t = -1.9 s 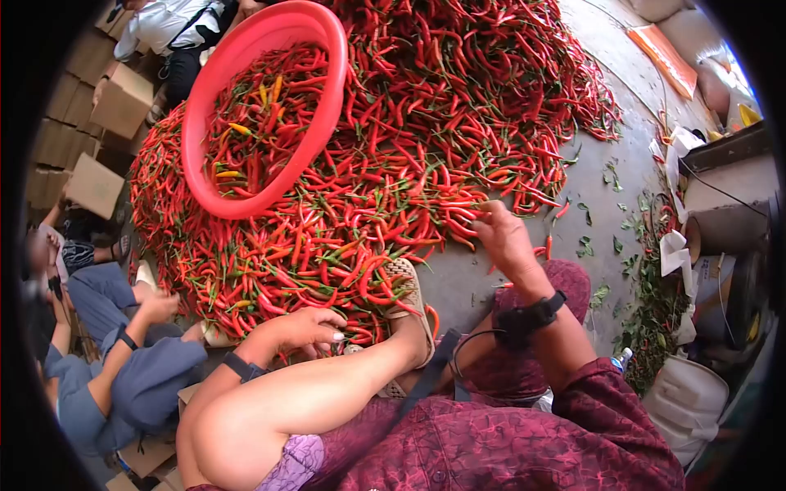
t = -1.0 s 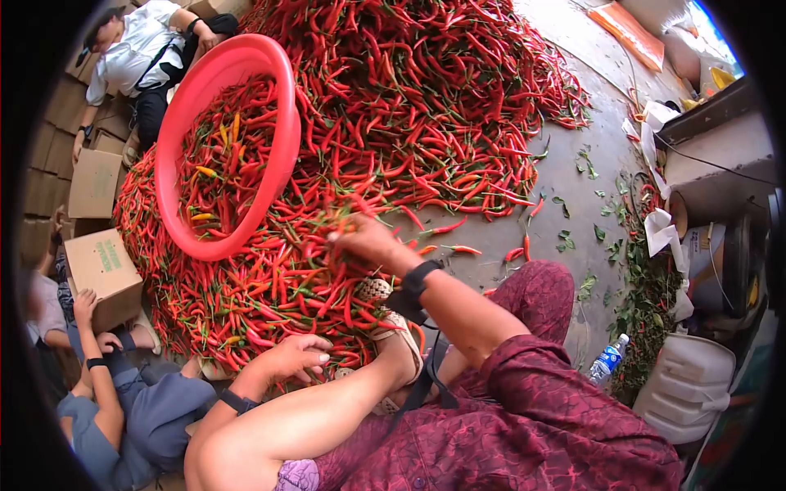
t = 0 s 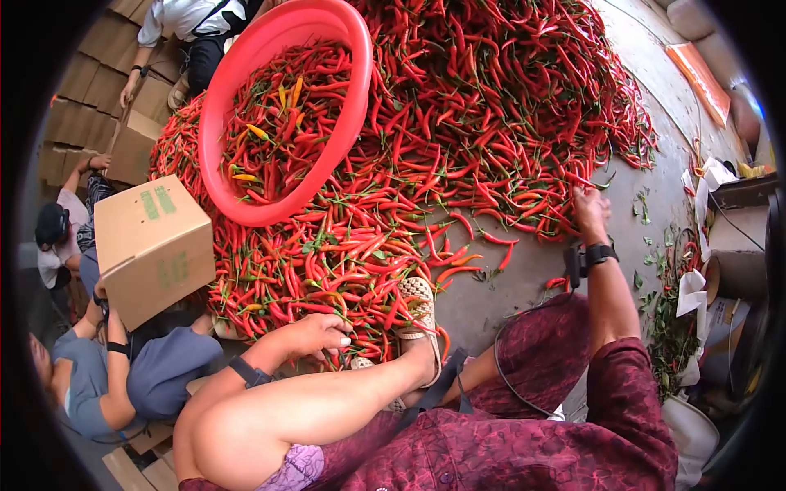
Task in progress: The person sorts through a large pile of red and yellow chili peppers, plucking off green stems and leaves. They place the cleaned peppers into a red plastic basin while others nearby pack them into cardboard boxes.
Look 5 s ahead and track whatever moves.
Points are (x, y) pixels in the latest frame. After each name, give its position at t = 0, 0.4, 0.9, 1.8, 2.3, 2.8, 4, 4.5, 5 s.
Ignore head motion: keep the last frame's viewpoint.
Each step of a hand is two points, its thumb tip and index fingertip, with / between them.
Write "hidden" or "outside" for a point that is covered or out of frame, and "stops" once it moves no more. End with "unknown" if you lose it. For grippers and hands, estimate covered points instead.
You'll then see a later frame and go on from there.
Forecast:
bunch of red chili peppers: (556, 211) (514, 188) (447, 182) hidden hidden hidden hidden hidden hidden
green leaf: (317, 243) (317, 243) (317, 243) (317, 243) (317, 243) (317, 243) (317, 243) (315, 249) (304, 264)
left hand: (348, 341)/(349, 332) (346, 339)/(348, 331) (348, 336)/(348, 327) (349, 337)/(351, 329) (346, 333)/(347, 326) (346, 334)/(348, 326) (320, 248)/(318, 234) (310, 259)/(305, 255) (300, 256)/(296, 253)
right hand: (575, 188)/(591, 193) (530, 156)/(528, 165) (446, 162)/(469, 148) (562, 266)/(573, 266) (514, 239)/(531, 220) (459, 219)/(482, 201) (402, 227)/(430, 187) (424, 232)/(437, 196) (428, 260)/(432, 240)

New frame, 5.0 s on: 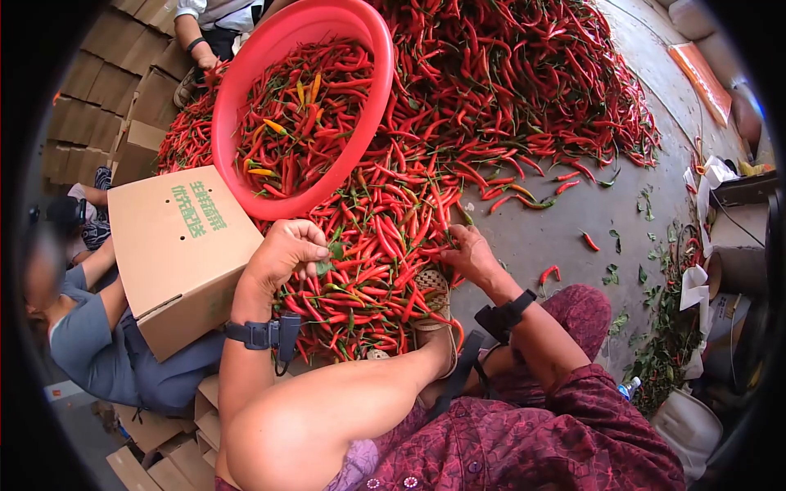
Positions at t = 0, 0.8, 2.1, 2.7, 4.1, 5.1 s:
small red chili pepper: (591, 242) (591, 242) (591, 242) (572, 238) hidden hidden
left hand: (324, 248)/(320, 245) (457, 281)/(461, 270) (406, 307)/(405, 303) (405, 311)/(403, 308) (406, 317)/(403, 313) (399, 329)/(398, 319)
right hand: (445, 253)/(448, 234) (540, 270)/(556, 261) (605, 245)/(612, 243) (574, 240)/(577, 245) (551, 250)/(552, 244) (472, 230)/(474, 225)

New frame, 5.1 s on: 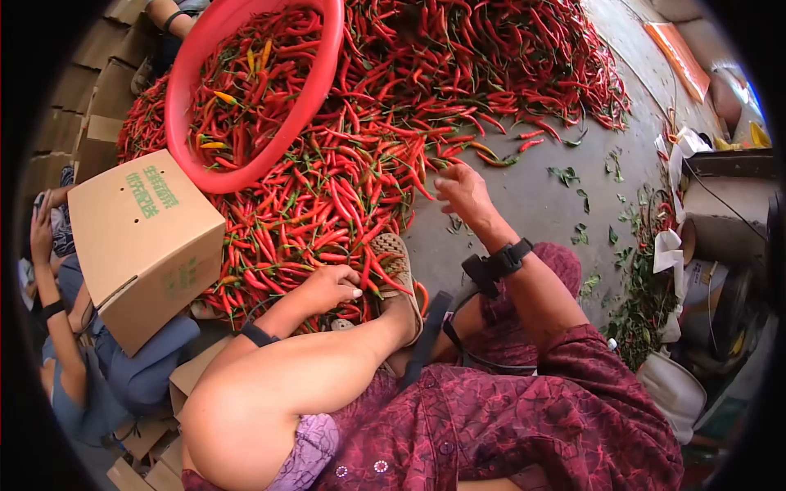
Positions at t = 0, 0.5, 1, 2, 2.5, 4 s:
left hand: (360, 295)/(359, 285) (357, 293)/(357, 286) (349, 306)/(346, 298) (358, 297)/(349, 295) (359, 299)/(350, 298) (387, 305)/(384, 294)
right hand: (430, 188)/(432, 183) (424, 280)/(425, 276) (421, 276)/(424, 271) (486, 267)/(485, 264) (459, 202)/(455, 201) (397, 227)/(377, 257)

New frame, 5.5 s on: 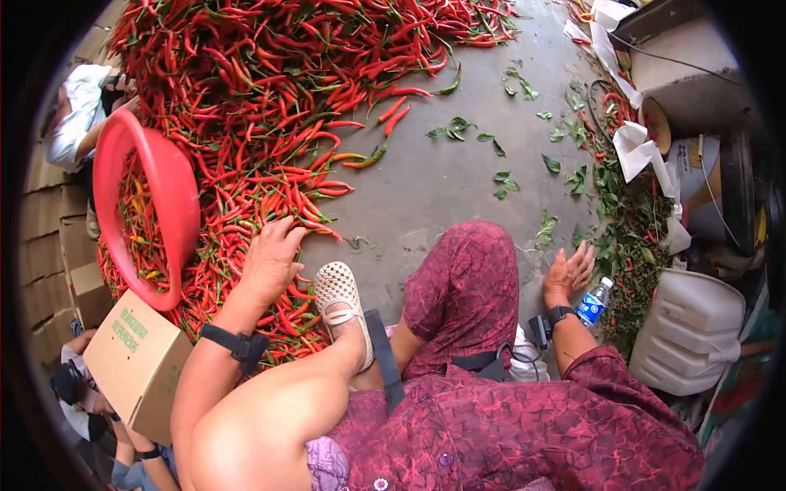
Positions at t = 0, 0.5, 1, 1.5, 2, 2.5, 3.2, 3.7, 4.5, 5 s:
left hand: (297, 266)/(303, 231) (280, 270)/(283, 243) (288, 288)/(283, 271) (314, 278)/(310, 259) (302, 306)/(301, 310) (287, 298)/(292, 303) (290, 253)/(279, 242) (302, 238)/(298, 229) (316, 201)/(305, 186) (242, 208)/(237, 196)
right hand: (562, 254)/(586, 244) (565, 253)/(590, 240) (423, 206)/(443, 175) (383, 157)/(400, 130) (440, 154)/(453, 127) (527, 151)/(543, 130) unknown

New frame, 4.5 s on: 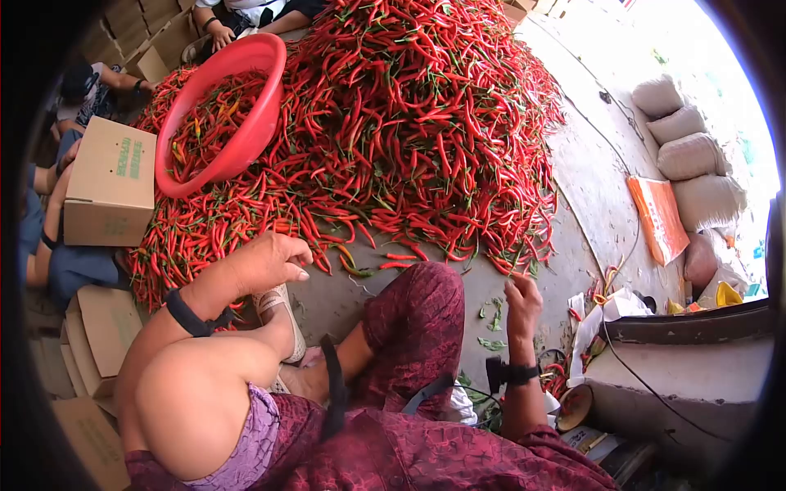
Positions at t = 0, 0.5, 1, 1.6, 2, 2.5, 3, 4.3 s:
green leaf: hidden (381, 166) (443, 201) hidden hidden hidden hidden hidden
yellow chili pepper: hidden hidden hidden hidden (454, 171) (407, 171) (263, 151) (197, 128)
left hand: (303, 277)/(307, 261) (269, 234)/(273, 223) (281, 289)/(292, 273) (297, 286)/(312, 263) (280, 267)/(287, 247) (263, 281)/(273, 266) (242, 285)/(246, 276) (246, 318)/(250, 308)
right hand: (508, 284)/(513, 277) (379, 177)/(382, 167) (445, 204)/(444, 204) (433, 208)/(451, 185) (465, 190)/(465, 188) (406, 185)/(407, 191) (254, 154)/(256, 161) (246, 249)/(245, 227)

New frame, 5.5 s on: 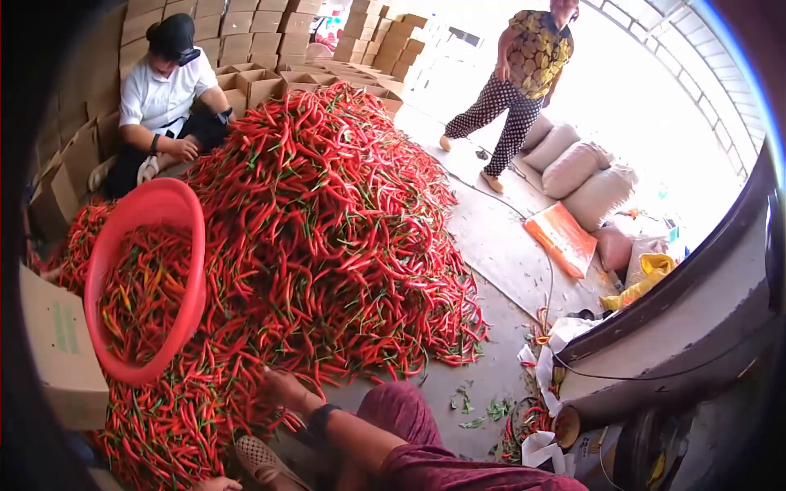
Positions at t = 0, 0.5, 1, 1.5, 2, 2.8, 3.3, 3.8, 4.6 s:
handful of red chili peppers: (252, 387) (206, 378) (126, 431) hidden hidden hidden hidden hidden hidden
left hand: outside/(238, 488) outside outside outside outside/(211, 490) (190, 468)/(187, 470) (202, 476)/(192, 472) (199, 477)/(194, 476) (188, 470)/(189, 470)
right hand: (264, 368)/(258, 375) (210, 375)/(214, 371) (157, 468)/(134, 437) (273, 403)/(277, 397) (256, 416)/(255, 413) (268, 399)/(267, 400) (264, 395)/(263, 395) (268, 396)/(266, 396) (231, 447)/(229, 446)

